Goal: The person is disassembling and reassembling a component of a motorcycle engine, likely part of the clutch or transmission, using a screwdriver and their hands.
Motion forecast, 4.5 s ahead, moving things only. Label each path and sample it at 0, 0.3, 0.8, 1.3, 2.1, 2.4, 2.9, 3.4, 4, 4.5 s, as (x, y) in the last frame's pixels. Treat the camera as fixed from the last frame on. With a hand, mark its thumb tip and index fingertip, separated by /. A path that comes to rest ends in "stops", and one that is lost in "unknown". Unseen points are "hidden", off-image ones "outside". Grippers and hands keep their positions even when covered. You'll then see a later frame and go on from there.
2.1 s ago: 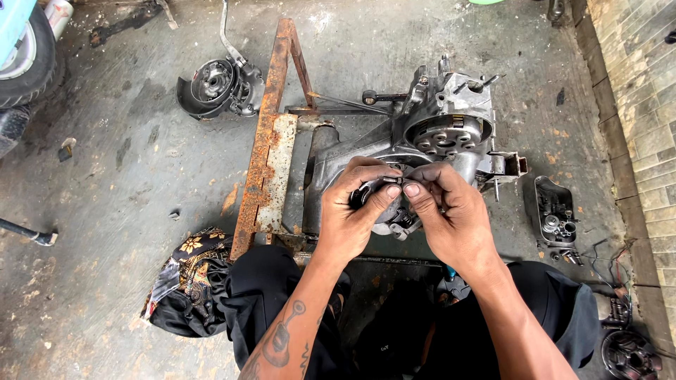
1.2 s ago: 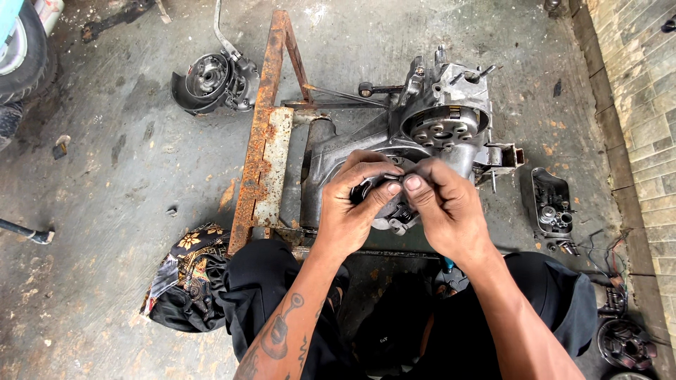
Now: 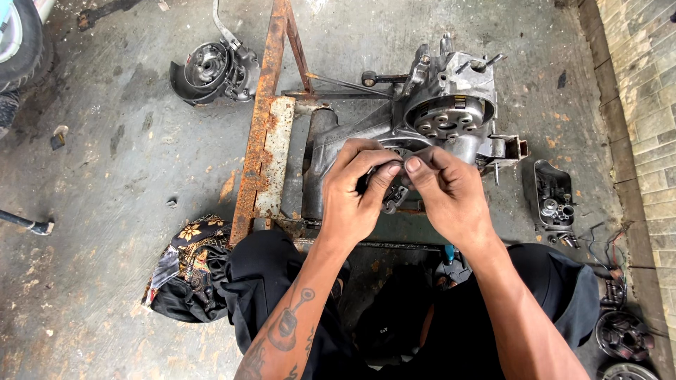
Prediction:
small silver cable adjuster screw: hidden hidden hidden hidden (404, 163) (406, 167) (407, 165) (407, 163) (414, 179) (414, 180)
left hand: (394, 161)/(399, 156) (395, 165)/(397, 164) (393, 166)/(395, 165) (397, 166)/(399, 165) (401, 168)/(402, 156) (404, 170)/(405, 161) (404, 173)/(408, 165) (401, 167)/(401, 154) (410, 180)/(413, 172) (409, 182)/(414, 174)
right hand: (414, 157)/(405, 169) (411, 163)/(406, 174) (416, 163)/(413, 169) (413, 165)/(408, 159) (416, 164)/(416, 163) (417, 164)/(416, 169) (419, 168)/(410, 174) (416, 163)/(413, 158) (430, 167)/(423, 199) (427, 168)/(422, 204)

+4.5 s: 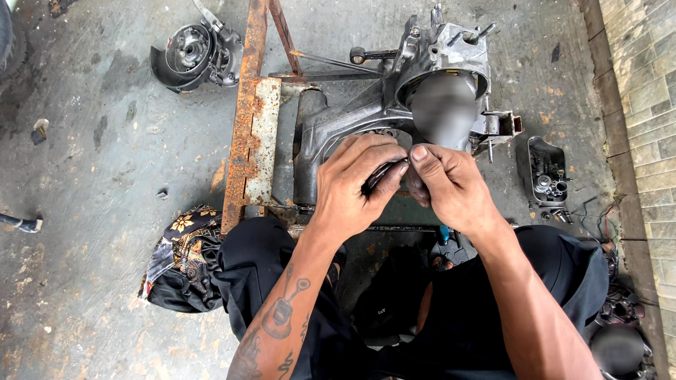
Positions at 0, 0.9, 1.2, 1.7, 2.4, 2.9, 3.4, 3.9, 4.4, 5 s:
metal gear selector assembly with round plate and spring: (375, 179) (337, 161) (335, 163) (336, 161) (338, 162) (335, 162) (336, 163) (341, 165) (337, 164) (326, 171)
small silver cable adjuster screw: (407, 160) (394, 149) (383, 152) (381, 155) (383, 158) (384, 153) (383, 154) (392, 160) (385, 158) (378, 175)
left hand: (402, 163)/(406, 155) (313, 127)/(320, 125) (312, 132)/(318, 126) (311, 132)/(316, 126) (312, 131)/(316, 129) (310, 132)/(317, 136) (315, 133)/(322, 131) (313, 133)/(322, 136) (312, 132)/(320, 137) (256, 138)/(303, 144)
right hand: (420, 148)/(415, 186) (399, 155)/(400, 142) (388, 159)/(389, 146) (389, 161)/(389, 147) (397, 155)/(391, 165) (388, 157)/(393, 145) (385, 158)/(391, 152) (404, 146)/(392, 185) (394, 155)/(385, 192) (385, 176)/(384, 206)

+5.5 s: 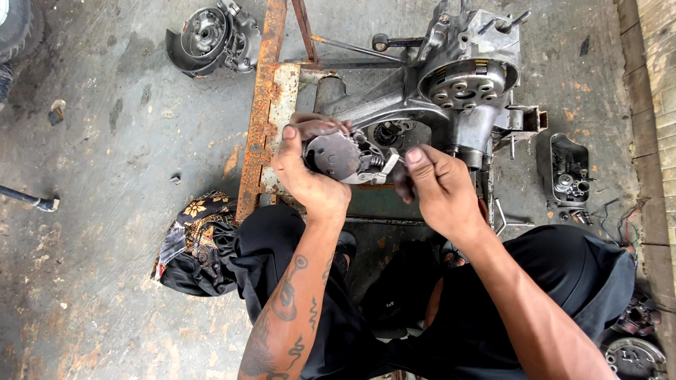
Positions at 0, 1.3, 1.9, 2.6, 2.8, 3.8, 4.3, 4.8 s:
metal gear selector assembly with round plate and spring: (346, 159) (335, 152) (343, 155) (353, 160) (353, 164) (348, 153) (355, 155) (350, 151)
small silver cable adjuster screw: (402, 160) (389, 151) (398, 155) (402, 159) (408, 163) (400, 150) (410, 156) (404, 147)
left hand: (289, 130)/(331, 133) (285, 118)/(316, 119) (292, 118)/(321, 126) (302, 143)/(342, 144) (299, 142)/(343, 143) (303, 122)/(330, 123) (307, 124)/(334, 127) (301, 119)/(329, 121)
right hand: (414, 150)/(398, 180) (401, 159)/(404, 167) (413, 143)/(401, 186) (406, 148)/(401, 161) (415, 139)/(414, 186) (407, 151)/(403, 173) (422, 139)/(414, 185) (417, 141)/(399, 177)

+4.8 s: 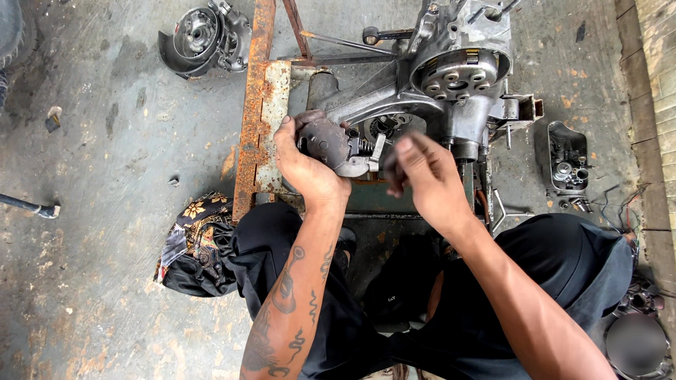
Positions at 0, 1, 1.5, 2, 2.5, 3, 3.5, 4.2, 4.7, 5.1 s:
left hand: (288, 119)/(316, 119) (292, 124)/(316, 129) (288, 123)/(314, 128) (295, 124)/(320, 126) (295, 120)/(321, 123) (294, 122)/(317, 126) (297, 120)/(322, 120) (296, 123)/(322, 126) (300, 121)/(325, 122) (303, 121)/(327, 121)
right hand: (403, 136)/(388, 173) (412, 132)/(385, 171) (400, 140)/(394, 168) (404, 135)/(403, 188) (407, 132)/(389, 176) (396, 141)/(394, 169) (402, 137)/(395, 182) (403, 139)/(395, 180) (406, 137)/(394, 188) (403, 139)/(398, 188)

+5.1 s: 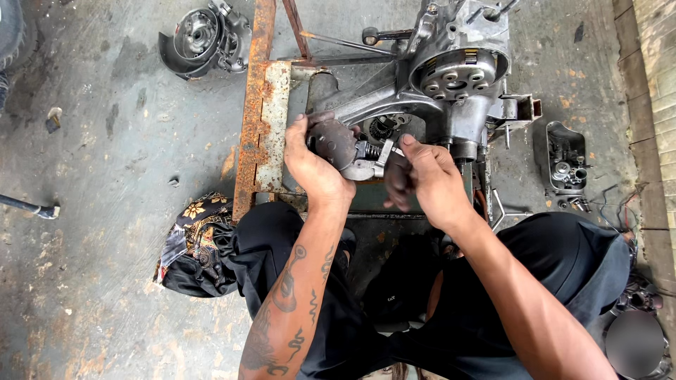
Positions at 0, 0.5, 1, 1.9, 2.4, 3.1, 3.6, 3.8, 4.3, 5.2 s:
metal gear selector assembly with round plate and spring: (344, 150) (340, 150) (342, 151) (340, 155) (340, 157) (364, 136) (352, 136) (354, 147) (355, 159) (359, 143)
small silver cable adjuster screw: (398, 151) (388, 147) (390, 149) (391, 168) (395, 162) (400, 151) (403, 144) (407, 166) (388, 202) (390, 152)
left hand: (305, 119)/(330, 120) (295, 122)/(320, 119) (298, 123)/(320, 122) (297, 115)/(327, 120) (287, 127)/(321, 130) (332, 110)/(337, 99) (336, 119)/(316, 95) (334, 125)/(330, 94) (334, 130)/(360, 105) (337, 116)/(332, 126)
right hand: (405, 137)/(399, 187) (391, 148)/(392, 163) (391, 146)/(391, 164) (389, 175)/(388, 174) (397, 165)/(399, 193) (414, 139)/(401, 158) (397, 151)/(405, 161) (398, 168)/(400, 171) (380, 212)/(396, 201) (402, 148)/(407, 146)

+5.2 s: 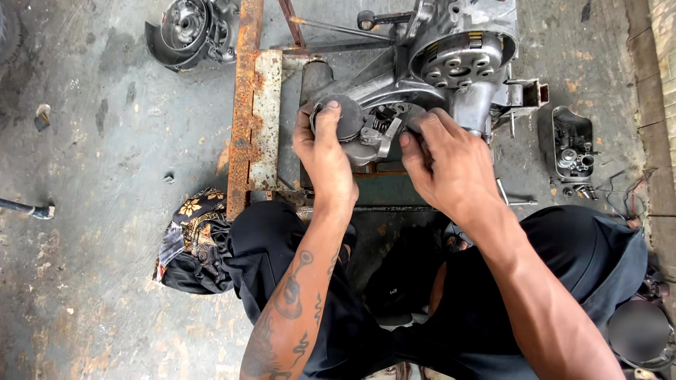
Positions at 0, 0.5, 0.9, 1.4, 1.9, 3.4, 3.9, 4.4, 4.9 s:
metal gear selector assembly with round plate and spring: (357, 129) (349, 127) (368, 128) (369, 121) (366, 118) (352, 124) (349, 125) (353, 123) (398, 164)
small silver cable adjuster screw: (390, 137) (390, 114) (413, 122) (417, 117) (413, 132) (397, 117) (398, 123) (401, 123) hidden
small dark cable adjuster screw: hidden hidden hidden hidden (433, 133) (389, 140) (390, 148) (403, 146) (430, 110)
left hand: (333, 101)/(328, 111) (321, 109)/(324, 109) (344, 107)/(344, 110) (341, 100)/(340, 108) (315, 81)/(351, 94) (315, 98)/(323, 99) (309, 100)/(319, 113) (305, 99)/(318, 113) (426, 130)/(421, 116)
right hand: (403, 133)/(408, 130) (441, 158)/(455, 176) (467, 189)/(464, 195) (437, 186)/(448, 177) (435, 138)/(440, 127) (400, 143)/(400, 134) (407, 142)/(402, 147) (418, 123)/(407, 164) (448, 108)/(440, 96)

